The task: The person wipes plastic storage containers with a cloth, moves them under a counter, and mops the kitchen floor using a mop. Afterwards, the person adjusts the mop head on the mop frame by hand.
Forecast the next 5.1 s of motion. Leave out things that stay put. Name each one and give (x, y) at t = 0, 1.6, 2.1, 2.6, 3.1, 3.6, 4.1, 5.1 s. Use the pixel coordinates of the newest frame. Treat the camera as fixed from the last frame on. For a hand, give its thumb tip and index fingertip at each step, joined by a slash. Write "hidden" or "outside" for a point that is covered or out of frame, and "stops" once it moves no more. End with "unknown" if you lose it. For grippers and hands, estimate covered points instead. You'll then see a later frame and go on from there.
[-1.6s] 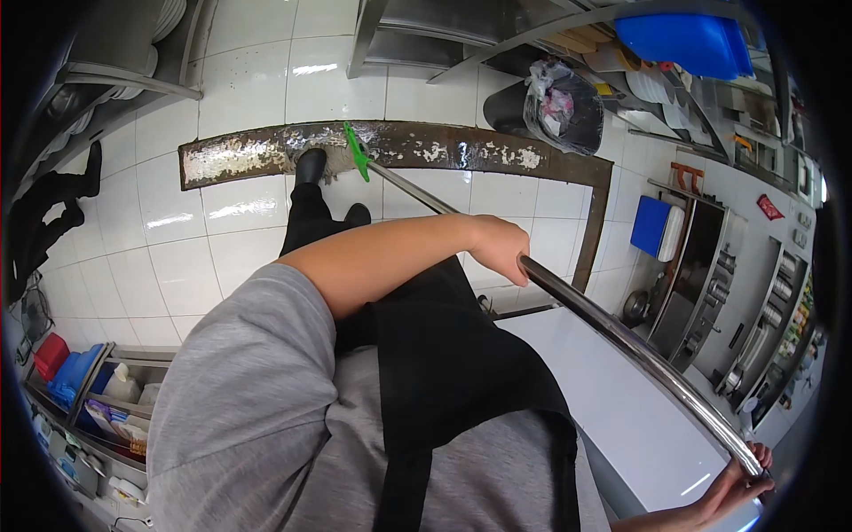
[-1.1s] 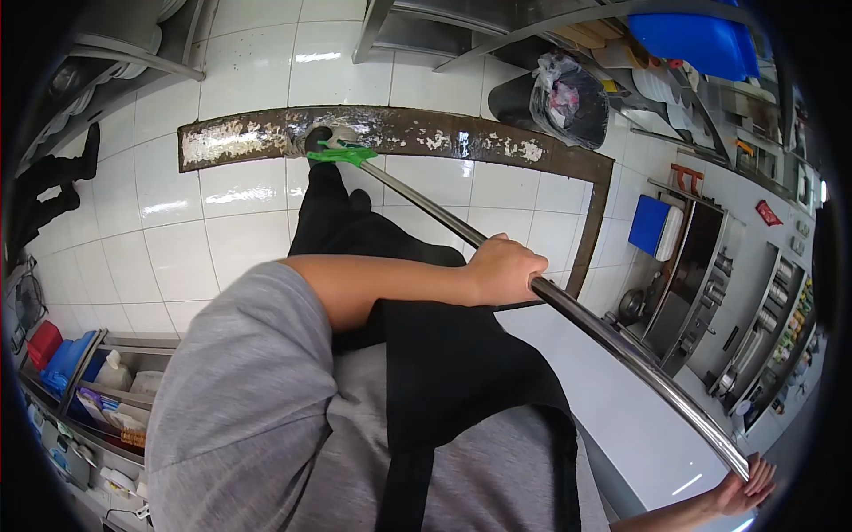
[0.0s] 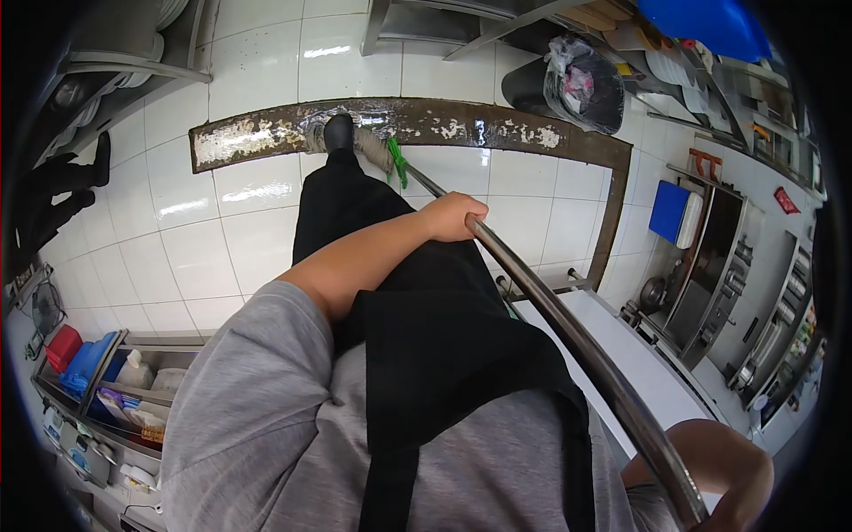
string mop with metal handle and green frame: (490, 242) hidden (435, 118) (473, 196) (486, 152) (508, 205) (521, 163) (544, 164)

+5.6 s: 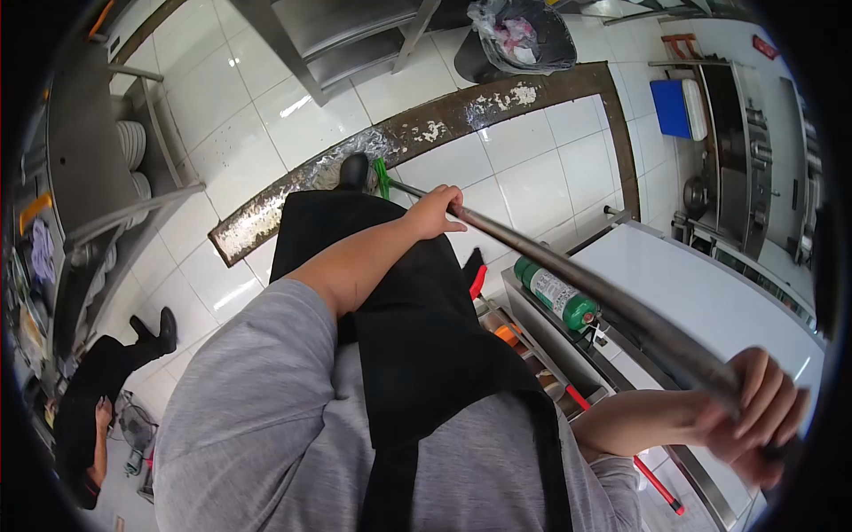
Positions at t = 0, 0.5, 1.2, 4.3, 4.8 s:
string mop with metal handle and green frame: (479, 222) (433, 278) (234, 402) hidden hidden
left hand: (462, 228)/(458, 204) (400, 205)/(388, 203) (208, 382)/(195, 370) unknown

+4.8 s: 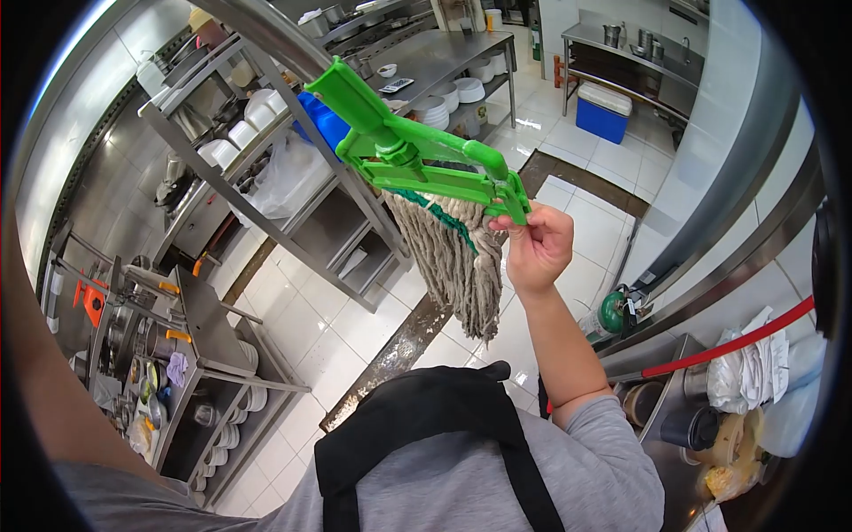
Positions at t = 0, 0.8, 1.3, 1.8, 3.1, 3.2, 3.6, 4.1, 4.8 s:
string mop with metal handle and green frame: hidden (376, 234) (374, 284) (371, 297) (394, 309) (394, 307) (390, 305) (389, 304) (369, 316)

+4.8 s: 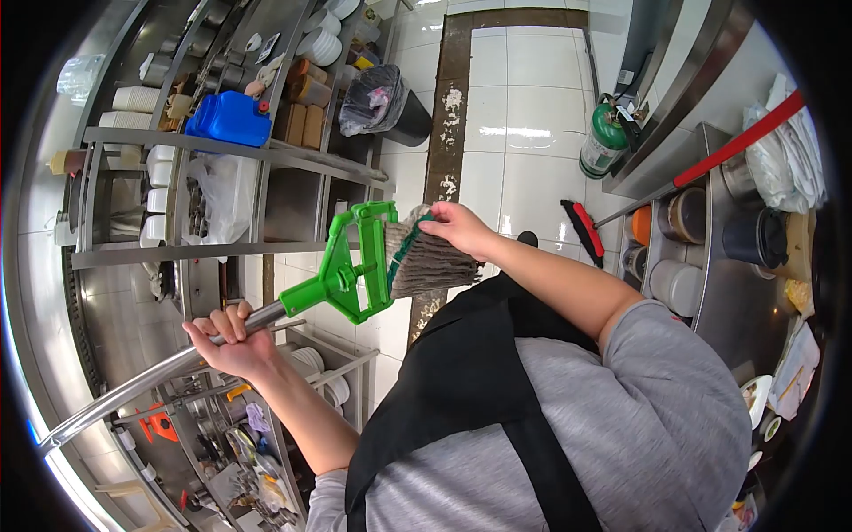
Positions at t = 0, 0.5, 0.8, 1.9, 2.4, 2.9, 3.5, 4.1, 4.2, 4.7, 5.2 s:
string mop with metal handle and green frame: (333, 282) (363, 255) (375, 241) (400, 262) (413, 260) (407, 259) (401, 264) (338, 196) (315, 182) (303, 140) (337, 79)
left hand: (185, 325)/(212, 337) (208, 291)/(239, 302) (215, 279)/(248, 291) (248, 286)/(278, 297) (279, 276)/(303, 291) (265, 264)/(291, 281) (255, 256)/(278, 273) (210, 192)/(229, 207) (195, 183)/(214, 196) (181, 131)/(196, 145) (201, 70)/(216, 84)
right hand: (421, 223)/(423, 222) (432, 197)/(432, 191) (451, 168)/(448, 167) (469, 223)/(465, 225) (493, 202)/(491, 192) (488, 202)/(470, 195) (472, 214)/(457, 218) (394, 156)/(391, 157) (385, 133)/(383, 131) (374, 123)/(370, 101) (429, 66)/(410, 58)

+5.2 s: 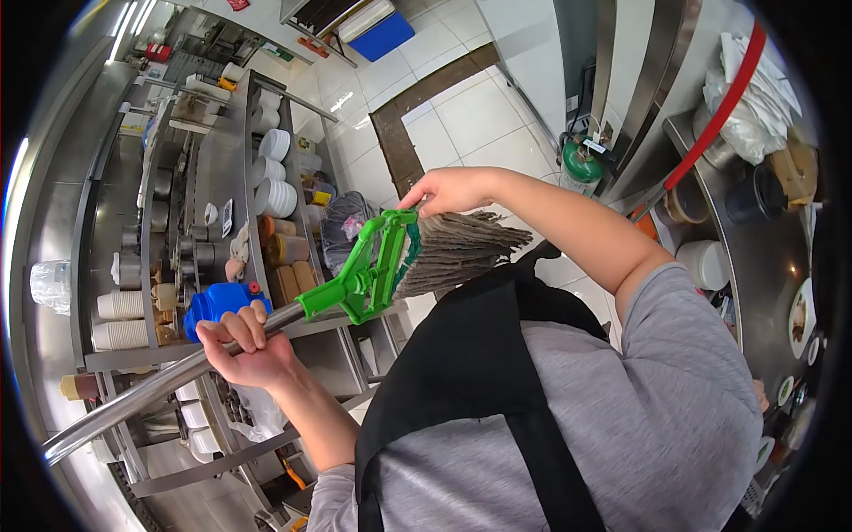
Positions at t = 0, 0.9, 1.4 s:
string mop with metal handle and green frame: (351, 286) (383, 241) (386, 228)
left hand: (199, 331)/(226, 344) (263, 258)/(280, 270) (304, 259)/(314, 267)
right hand: (425, 218)/(399, 214) (445, 208)/(438, 211) (455, 185)/(449, 182)

